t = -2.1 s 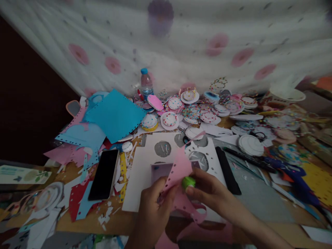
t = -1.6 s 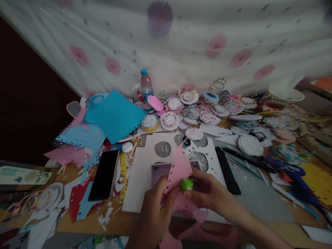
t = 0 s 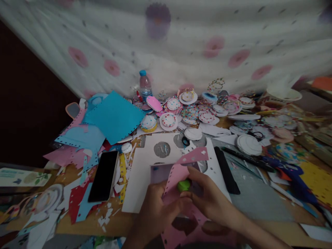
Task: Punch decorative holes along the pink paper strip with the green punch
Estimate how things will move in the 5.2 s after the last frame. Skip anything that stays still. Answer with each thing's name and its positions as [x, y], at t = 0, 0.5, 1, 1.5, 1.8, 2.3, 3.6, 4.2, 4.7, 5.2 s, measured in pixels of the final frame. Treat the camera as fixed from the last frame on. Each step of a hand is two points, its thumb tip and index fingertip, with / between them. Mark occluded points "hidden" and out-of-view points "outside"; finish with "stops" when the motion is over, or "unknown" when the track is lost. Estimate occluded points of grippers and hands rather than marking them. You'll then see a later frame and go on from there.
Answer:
pink perforated paper strip: [173, 185] [167, 189] [172, 190] [175, 193] [176, 193] [178, 197] [172, 193] [175, 192] [176, 195] [178, 198]
green craft punch: [184, 185] [185, 181] [187, 182] [185, 184] [186, 185] [188, 185] [190, 178] [190, 180] [187, 186] [190, 189]
left hand: [186, 198]/[185, 194] [165, 177]/[160, 193] [169, 180]/[169, 180] [172, 185]/[173, 185] [175, 185]/[176, 184] [177, 188]/[180, 184] [169, 177]/[164, 194] [170, 180]/[166, 198] [174, 182]/[170, 199] [176, 184]/[181, 191]
right hand: [179, 190]/[181, 189] [187, 187]/[180, 177] [184, 189]/[184, 182] [182, 191]/[180, 183] [182, 194]/[180, 185] [187, 190]/[184, 187] [190, 183]/[183, 173] [190, 186]/[183, 178] [186, 195]/[180, 180] [185, 196]/[183, 187]

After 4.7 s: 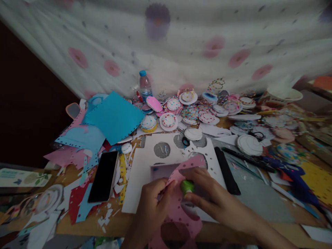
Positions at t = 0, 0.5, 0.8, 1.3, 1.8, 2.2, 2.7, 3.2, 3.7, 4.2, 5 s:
pink perforated paper strip: [176, 195] [178, 199] [179, 200] [179, 199] [180, 201] [180, 199] [176, 208] [168, 197] [170, 195] [172, 197] [172, 194]
green craft punch: [187, 187] [191, 189] [190, 189] [189, 186] [192, 189] [190, 184] [185, 182] [189, 177] [201, 177] [196, 187] [196, 184]
left hand: [174, 183]/[171, 199] [176, 185]/[181, 191] [176, 185]/[181, 190] [177, 184]/[181, 195] [178, 185]/[182, 193] [180, 183]/[181, 193] [191, 192]/[188, 180] [164, 173]/[157, 190] [166, 178]/[163, 192] [167, 181]/[166, 192] [167, 180]/[170, 188]
right hand: [186, 195]/[180, 181] [185, 196]/[184, 188] [185, 192]/[183, 189] [186, 196]/[179, 185] [184, 199]/[184, 193] [186, 191]/[183, 180] [187, 185]/[184, 185] [186, 183]/[184, 174] [198, 178]/[193, 179] [185, 184]/[183, 189] [186, 181]/[180, 176]

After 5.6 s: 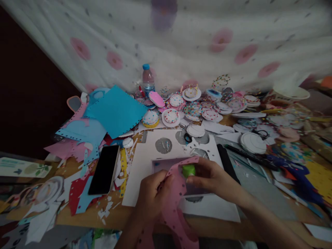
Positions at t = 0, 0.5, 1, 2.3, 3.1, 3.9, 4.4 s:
pink perforated paper strip: [174, 191] [175, 191] [175, 192] [176, 200] [172, 192] [165, 189] [172, 192]
green craft punch: [188, 171] [186, 173] [185, 172] [182, 178] [181, 181] [189, 173] [186, 174]
left hand: [171, 176]/[165, 190] [173, 177]/[168, 191] [173, 178]/[167, 193] [175, 179]/[173, 193] [190, 193]/[184, 167] [165, 181]/[165, 182] [169, 182]/[165, 194]
right hand: [185, 179]/[182, 167] [183, 182]/[180, 169] [183, 180]/[182, 170] [183, 183]/[177, 180] [184, 186]/[176, 182] [188, 181]/[182, 169] [188, 174]/[177, 167]

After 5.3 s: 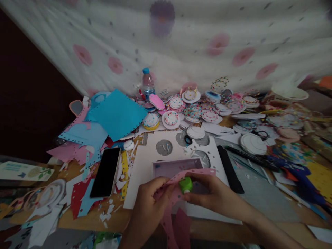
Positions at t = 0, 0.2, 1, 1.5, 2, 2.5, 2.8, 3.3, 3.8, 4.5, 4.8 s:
pink perforated paper strip: [175, 195] [175, 195] [177, 197] [170, 193] [174, 188] [164, 190] [160, 189] [158, 189] [158, 193] [173, 190] [165, 156]
green craft punch: [186, 185] [186, 185] [185, 186] [186, 183] [185, 182] [190, 179] [197, 176] [197, 171] [208, 216] [198, 206] [190, 206]
left hand: [174, 184]/[174, 194] [172, 187]/[174, 197] [175, 187]/[178, 197] [182, 196]/[179, 182] [187, 190]/[177, 202] [166, 180]/[164, 190] [157, 176]/[158, 176] [152, 173]/[152, 165] [150, 174]/[150, 165] [161, 204]/[168, 197] [163, 192]/[156, 172]
right hand: [183, 195]/[176, 178] [183, 196]/[174, 183] [183, 194]/[176, 182] [186, 191]/[182, 175] [187, 186]/[178, 181] [190, 187]/[184, 175] [196, 184]/[193, 172] [195, 178]/[188, 170] [211, 234]/[197, 215] [205, 229]/[188, 195] [191, 224]/[181, 200]

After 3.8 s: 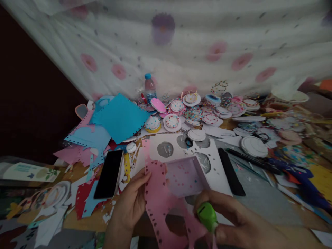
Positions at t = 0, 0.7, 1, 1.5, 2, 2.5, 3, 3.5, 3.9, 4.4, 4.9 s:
pink perforated paper strip: [160, 194] [174, 190] [166, 158] [171, 163] [174, 164] [174, 166] [177, 168] [178, 169] [178, 169] [180, 170] [176, 166]
green craft punch: [207, 216] [197, 205] [190, 206] [187, 182] [187, 181] [187, 181] [185, 185] [187, 184] [189, 184] [190, 187] [185, 180]
left hand: [151, 175]/[152, 166] [162, 203]/[169, 197] [165, 192]/[158, 173] [175, 191]/[166, 177] [178, 193]/[172, 177] [180, 193]/[174, 178] [180, 197]/[175, 179] [179, 199]/[179, 183] [180, 199]/[182, 186] [193, 199]/[182, 205] [188, 188]/[179, 199]
right hand: [210, 232]/[197, 215] [204, 226]/[188, 195] [191, 222]/[182, 200] [186, 187]/[182, 177] [186, 186]/[181, 177] [186, 185]/[181, 176] [184, 197]/[185, 186] [188, 189]/[186, 186] [191, 191]/[187, 186] [191, 193]/[191, 189] [184, 183]/[187, 183]

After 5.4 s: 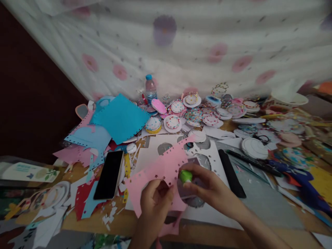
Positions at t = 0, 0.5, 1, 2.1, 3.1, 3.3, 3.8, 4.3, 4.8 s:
pink perforated paper strip: [167, 169] [163, 171] [167, 170] [174, 170] [174, 171] [174, 170] [174, 174] [167, 168] [155, 168]
green craft punch: [186, 177] [192, 172] [185, 180] [186, 186] [189, 187] [189, 187] [186, 190] [186, 185] [188, 174]
left hand: [177, 185]/[171, 190] [169, 180]/[166, 183] [174, 183]/[169, 181] [178, 185]/[176, 184] [187, 197]/[181, 193] [189, 197]/[180, 194] [194, 202]/[189, 198] [174, 174]/[166, 195] [160, 173]/[157, 190]
right hand: [183, 183]/[179, 172] [193, 175]/[187, 170] [186, 183]/[177, 180] [186, 192]/[183, 188] [189, 193]/[187, 191] [190, 194]/[190, 192] [184, 196]/[188, 197] [184, 193]/[181, 184] [188, 181]/[182, 170]

